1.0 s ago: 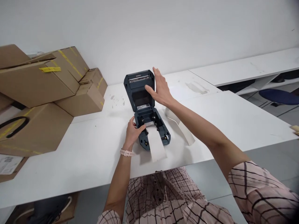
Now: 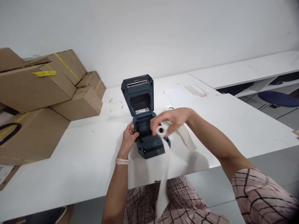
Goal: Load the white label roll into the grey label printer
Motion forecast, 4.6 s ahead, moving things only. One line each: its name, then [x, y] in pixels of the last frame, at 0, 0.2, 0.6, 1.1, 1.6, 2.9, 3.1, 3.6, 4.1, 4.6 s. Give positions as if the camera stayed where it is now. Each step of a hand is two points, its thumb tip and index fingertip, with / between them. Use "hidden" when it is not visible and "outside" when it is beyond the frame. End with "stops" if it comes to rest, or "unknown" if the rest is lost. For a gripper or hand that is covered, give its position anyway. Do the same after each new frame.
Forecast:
grey label printer: [146, 122] [146, 121] [145, 122] [145, 121] [146, 121] [145, 120] [144, 119] [145, 118] [150, 129] [151, 133]
large white label roll: [170, 109] [170, 109] [170, 109] [170, 109] [168, 111] [146, 128] stops
thin white paper roll: [162, 131] [229, 130] [198, 120] [190, 122] stops
left hand: [140, 133]/[134, 121] [140, 133]/[134, 121] [140, 132]/[133, 121] [140, 133]/[134, 121] [140, 133]/[134, 122] [140, 134]/[134, 121] [140, 133]/[134, 122] [164, 153]/[161, 137] [146, 154]/[146, 149] [150, 143]/[142, 132]
right hand: [167, 140]/[155, 134] [237, 121]/[216, 125] [197, 124]/[194, 120] [194, 119]/[185, 112] [168, 113]/[162, 106] [149, 163]/[142, 143] [149, 169]/[142, 144] [148, 66]/[143, 71] [160, 104]/[153, 105] [162, 138]/[162, 124]

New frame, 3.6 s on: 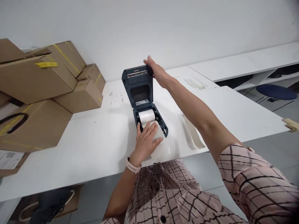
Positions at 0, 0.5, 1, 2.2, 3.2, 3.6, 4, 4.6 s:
grey label printer: [145, 107] [149, 115] [150, 121] [150, 121] [150, 122] [151, 119] [145, 111] [144, 108]
left hand: [163, 137]/[160, 124] [146, 137]/[146, 134] [149, 129]/[142, 121] [158, 147]/[157, 156] [141, 135]/[135, 125] [132, 123]/[131, 115] [138, 119]/[133, 114] [139, 123]/[136, 116]
right hand: [148, 55]/[142, 62] [159, 90]/[152, 93] [160, 125]/[161, 113] [161, 126]/[161, 116] [166, 127]/[162, 116] [169, 114]/[160, 103] [147, 66]/[143, 59] [146, 124]/[134, 113]

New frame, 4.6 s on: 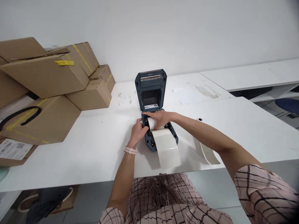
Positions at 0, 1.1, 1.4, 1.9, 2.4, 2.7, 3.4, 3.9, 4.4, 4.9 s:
grey label printer: [153, 112] [155, 115] [154, 114] [154, 113] [153, 112] [153, 112] [153, 111] [154, 113] [159, 126] [159, 126]
large white label roll: [154, 123] [179, 112] stops
thin white paper roll: [199, 121] [199, 121] [199, 121] [156, 121] [154, 123] [155, 125] [157, 125] [156, 125] hidden hidden
left hand: [146, 128]/[144, 120] [147, 128]/[144, 119] [147, 127]/[144, 119] [147, 127]/[144, 119] [150, 126]/[145, 117] [151, 125]/[146, 117] [152, 124]/[146, 117] [138, 117]/[145, 118] [150, 128]/[140, 120] [152, 133]/[146, 126]
right hand: [154, 129]/[142, 116] [170, 84]/[164, 76] [201, 117]/[193, 114] [157, 124]/[152, 121] [160, 136]/[155, 135] [159, 143]/[153, 139] [161, 146]/[153, 141] [167, 54]/[156, 64] [171, 132]/[173, 117] [170, 134]/[173, 121]

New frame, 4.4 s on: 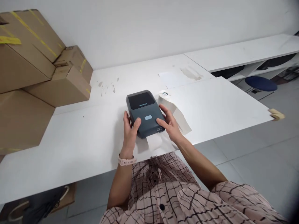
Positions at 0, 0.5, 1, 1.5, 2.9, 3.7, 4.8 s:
grey label printer: [145, 113] [145, 113] [146, 114] [145, 113] [140, 100] stops
thin white paper roll: hidden hidden hidden hidden [143, 112] [209, 97] hidden
left hand: [136, 116]/[125, 110] [138, 122]/[133, 115] [158, 141]/[155, 150] [138, 134]/[130, 124] [134, 115]/[125, 103] stops
right hand: [157, 117]/[159, 103] [157, 119]/[159, 107] [157, 119]/[160, 107] [151, 130]/[149, 118] [144, 108]/[139, 109] [211, 100]/[207, 97] [157, 99]/[148, 92]

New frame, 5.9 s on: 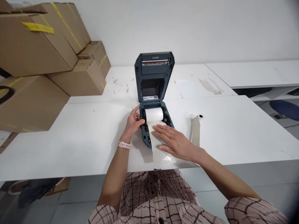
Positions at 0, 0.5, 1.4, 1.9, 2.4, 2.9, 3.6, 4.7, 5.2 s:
grey label printer: [154, 103] [154, 104] [154, 104] [155, 106] [159, 120] [158, 120] [161, 122] [161, 115] [155, 107]
left hand: [146, 121]/[140, 105] [146, 120]/[140, 105] [149, 119]/[143, 106] [138, 110]/[144, 107] [145, 123]/[134, 111] [151, 131]/[140, 118] [158, 155]/[154, 169] [136, 118]/[135, 107] [147, 120]/[141, 111]
right hand: [158, 148]/[151, 133] [155, 154]/[150, 132] [158, 158]/[152, 133] [184, 42]/[166, 49] [171, 124]/[174, 109] [171, 129]/[173, 115] [172, 131]/[174, 116] [182, 117]/[182, 96] [161, 63]/[167, 52]

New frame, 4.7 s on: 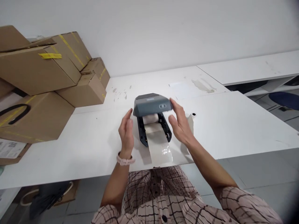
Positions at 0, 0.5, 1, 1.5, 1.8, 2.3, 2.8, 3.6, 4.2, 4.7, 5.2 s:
grey label printer: [152, 116] [149, 110] [149, 108] [150, 111] [149, 111] [149, 110] stops
large white label roll: [150, 119] [150, 119] [150, 117] [164, 109] [176, 103] [172, 108] stops
thin white paper roll: [192, 116] [192, 116] [192, 116] [192, 116] [192, 116] [192, 116] [158, 116] [149, 121] [150, 122] stops
left hand: [131, 120]/[131, 111] [144, 122]/[138, 115] [143, 124]/[138, 115] [142, 125]/[139, 114] [141, 125]/[139, 114] [142, 124]/[138, 114] [142, 124]/[138, 114] [145, 122]/[139, 113] [146, 122]/[139, 113] [146, 122]/[139, 112] [137, 115]/[141, 113]
right hand: [168, 116]/[168, 98] [148, 73]/[154, 63] [147, 123]/[139, 109] [167, 119]/[152, 101] [177, 107]/[173, 95] [194, 112]/[188, 102] [161, 121]/[152, 116] [154, 140]/[149, 138] [153, 141]/[147, 138] [154, 143]/[147, 139] [160, 61]/[155, 61]

